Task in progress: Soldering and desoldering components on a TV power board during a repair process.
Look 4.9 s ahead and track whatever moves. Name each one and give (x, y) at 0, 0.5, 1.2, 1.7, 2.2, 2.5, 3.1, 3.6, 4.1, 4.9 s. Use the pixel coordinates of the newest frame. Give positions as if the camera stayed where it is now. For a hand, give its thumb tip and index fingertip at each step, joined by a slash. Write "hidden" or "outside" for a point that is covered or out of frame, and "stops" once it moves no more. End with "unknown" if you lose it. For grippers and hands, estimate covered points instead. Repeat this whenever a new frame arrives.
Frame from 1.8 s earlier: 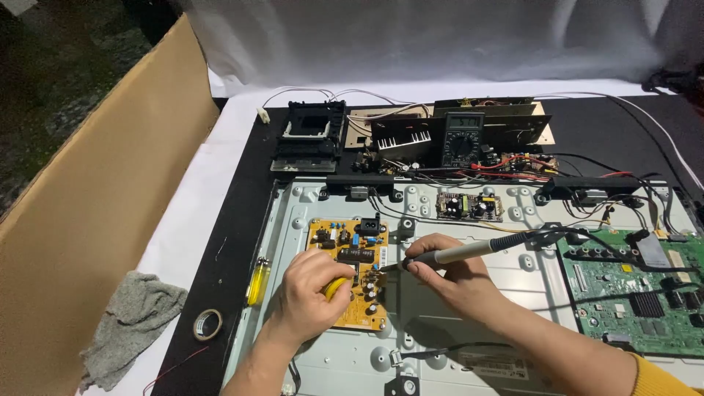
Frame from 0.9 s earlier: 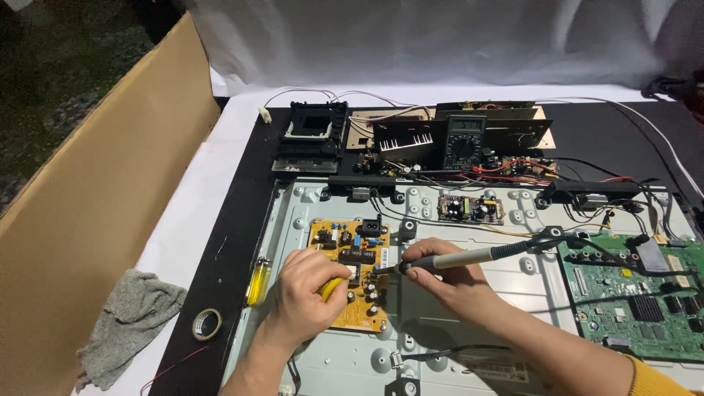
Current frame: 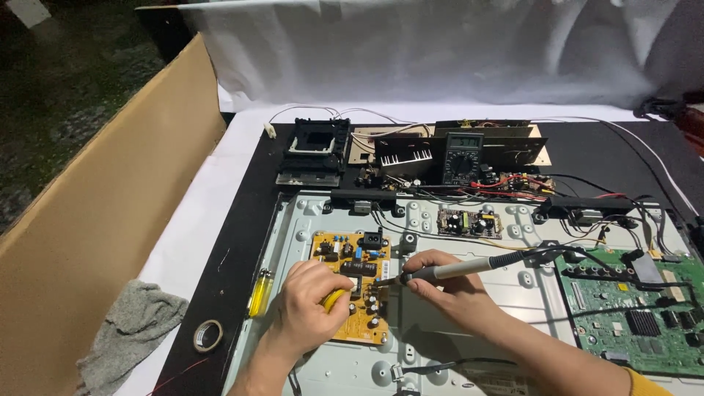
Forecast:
grey soldering iron: (453, 268) (453, 268) (453, 269) (453, 269) (454, 269) (463, 269) (465, 273) (466, 276) (463, 276) (470, 284)
yellow solder wire spool: (333, 299) (333, 299) (333, 300) (333, 299) (333, 301) (331, 302) (340, 306) (340, 307) (340, 307) (340, 316)
left hand: (344, 292)/(349, 290) (344, 292)/(349, 290) (345, 293)/(349, 291) (344, 292)/(349, 291) (344, 293)/(348, 291) (342, 294)/(348, 294) (352, 298)/(359, 298) (354, 300)/(360, 299) (353, 300)/(359, 299) (352, 311)/(360, 311)
right hand: (411, 279)/(408, 272) (413, 279)/(410, 271) (411, 280)/(408, 274) (411, 280)/(408, 272) (411, 281)/(408, 273) (417, 277)/(416, 270) (419, 282)/(419, 279) (416, 286)/(417, 281) (416, 285)/(416, 280) (419, 289)/(420, 289)

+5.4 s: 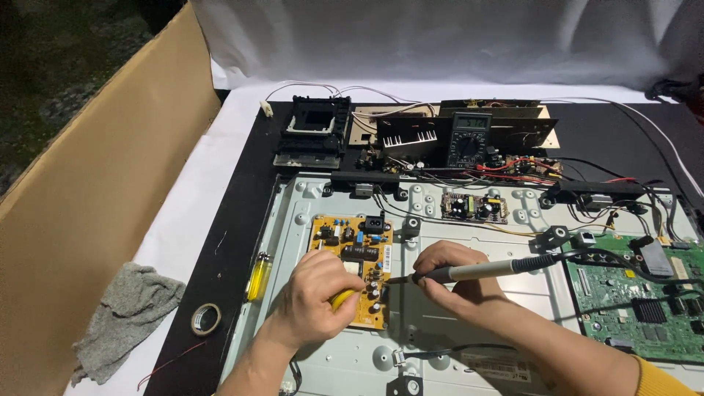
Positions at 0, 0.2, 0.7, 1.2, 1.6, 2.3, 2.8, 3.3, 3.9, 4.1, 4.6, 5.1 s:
grey soldering iron: (471, 272) (470, 272) (469, 273) (469, 274) (468, 273) (469, 269) (472, 284) (460, 294) (454, 291) (454, 290) (459, 292) (466, 287)
yellow solder wire spool: (342, 298) (342, 297) (343, 297) (343, 297) (344, 298) (343, 298) (332, 303) (323, 305) stops
left hand: (352, 291)/(360, 292) (353, 291)/(359, 291) (355, 292)/(361, 291) (355, 292)/(363, 291) (355, 293)/(363, 292) (353, 292)/(360, 293) (344, 300)/(351, 301) (333, 298)/(340, 299) stops
right hand: (420, 278)/(419, 277) (419, 278)/(418, 277) (419, 280)/(419, 278) (419, 280)/(420, 279) (419, 280)/(418, 277) (420, 278)/(420, 275) (418, 294)/(418, 292) (409, 298)/(405, 290) (406, 294)/(404, 288) (406, 293)/(404, 287) (408, 299)/(406, 294) (412, 293)/(410, 288)

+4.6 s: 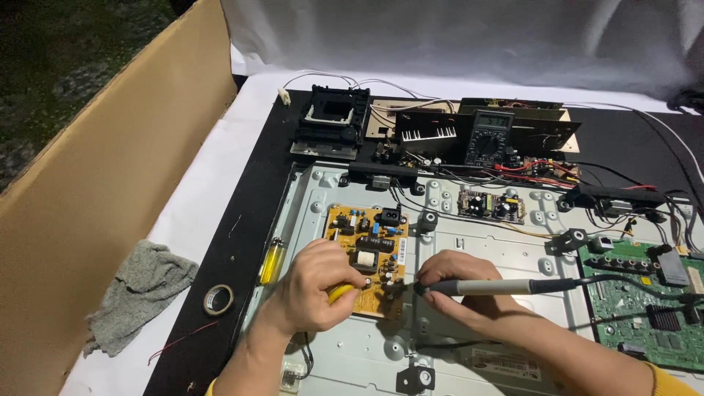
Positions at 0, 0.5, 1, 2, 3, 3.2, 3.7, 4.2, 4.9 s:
grey soldering iron: (479, 286) (485, 282) (524, 248) outside (455, 295) (461, 293) (449, 314) (455, 317) (448, 323)
left hand: (351, 289)/(359, 291) (356, 288)/(362, 290) (360, 288)/(362, 289) (352, 282)/(325, 275) (347, 290)/(359, 291) (339, 289)/(353, 291) (343, 288)/(359, 289) (339, 289)/(354, 290) (338, 290)/(353, 292)
right hand: (427, 290)/(424, 286) (430, 285)/(427, 280) (472, 248)/(473, 250) outside (396, 292)/(409, 291) (403, 289)/(414, 288) (399, 311)/(408, 302) (399, 312)/(410, 307) (397, 317)/(406, 312)

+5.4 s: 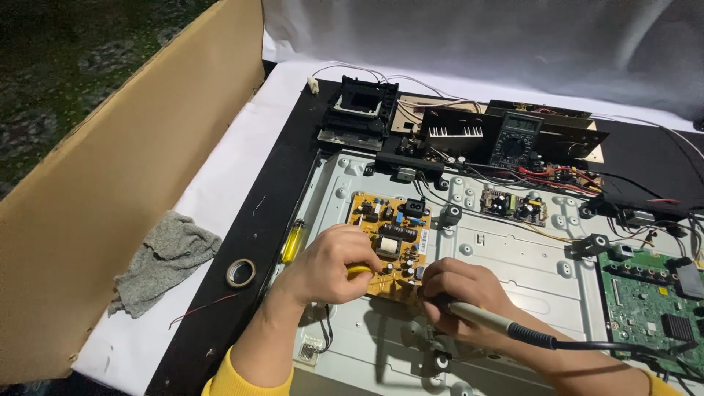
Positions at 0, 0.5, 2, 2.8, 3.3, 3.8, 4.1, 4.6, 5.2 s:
grey soldering iron: (471, 312) (475, 319) (477, 312) (467, 315) (470, 323) (470, 324) (473, 326) (467, 326) (474, 318)
yellow solder wire spool: (357, 270) (350, 269) (345, 267) stops
left hand: (366, 269)/(381, 272) (358, 269)/(372, 272) (354, 264)/(366, 271) (353, 264)/(365, 269) (353, 272)/(362, 277) (353, 273)/(365, 278) (350, 270)/(362, 276) (351, 272)/(362, 276) (353, 267)/(368, 273)
right hand: (425, 300)/(430, 298) (425, 311)/(430, 303) (424, 301)/(431, 294) (419, 303)/(424, 296) (419, 316)/(426, 310) (419, 315)/(424, 310) (419, 318)/(424, 314) (416, 320)/(419, 311) (418, 306)/(425, 303)

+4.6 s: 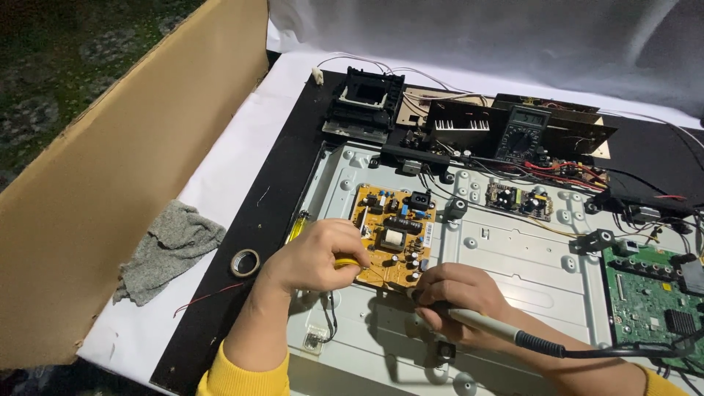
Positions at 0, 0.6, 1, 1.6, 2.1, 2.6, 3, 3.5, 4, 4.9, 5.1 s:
grey soldering iron: (472, 318) (479, 310) (473, 305) (471, 305) (472, 305) (469, 308) stops
yellow solder wire spool: (345, 262) (346, 259) (346, 255) (345, 256) (342, 254) (344, 254) (344, 254) (338, 250) (336, 249) (335, 250) (328, 250)
left hand: (356, 263)/(366, 268) (358, 258)/(373, 264) (355, 254)/(368, 257) (355, 255)/(367, 257) (353, 253)/(365, 255) (354, 254)/(366, 256) (353, 254)/(365, 255) (348, 252)/(360, 252) (344, 252)/(356, 252) stops
right hand: (421, 311)/(424, 303) (423, 297)/(430, 295) (423, 295)/(427, 288) (422, 293)/(427, 288) (420, 294)/(426, 287) (419, 295)/(423, 289) (419, 295)/(422, 288) (414, 298)/(417, 288) stops

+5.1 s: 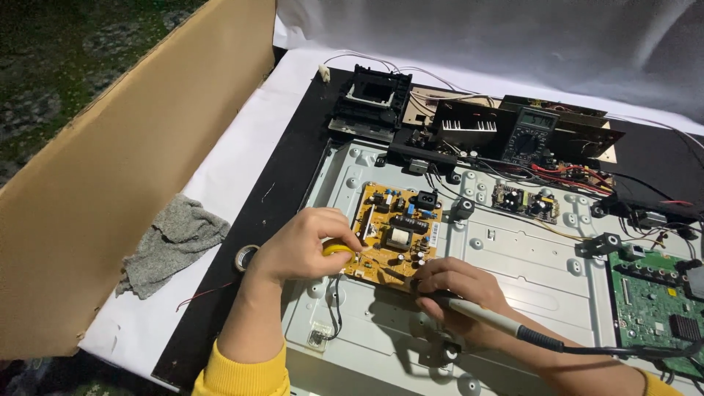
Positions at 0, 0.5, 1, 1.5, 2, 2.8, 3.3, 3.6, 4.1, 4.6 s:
grey soldering iron: (474, 310) (469, 314) (468, 314) (468, 314) (468, 314) (469, 315) (467, 315) (465, 314) (464, 315) (457, 315)
yellow solder wire spool: (337, 249) (333, 260) (330, 263) (328, 270) (330, 271) (321, 264) (331, 265) (331, 265) (328, 263) (321, 260)
left hand: (348, 251)/(362, 253) (341, 258)/(354, 257) (335, 261)/(349, 261) (331, 264)/(344, 263) (334, 262)/(346, 262) (329, 258)/(336, 259) (340, 261)/(347, 259) (339, 260)/(347, 258) (337, 260)/(345, 258) (328, 255)/(336, 255)

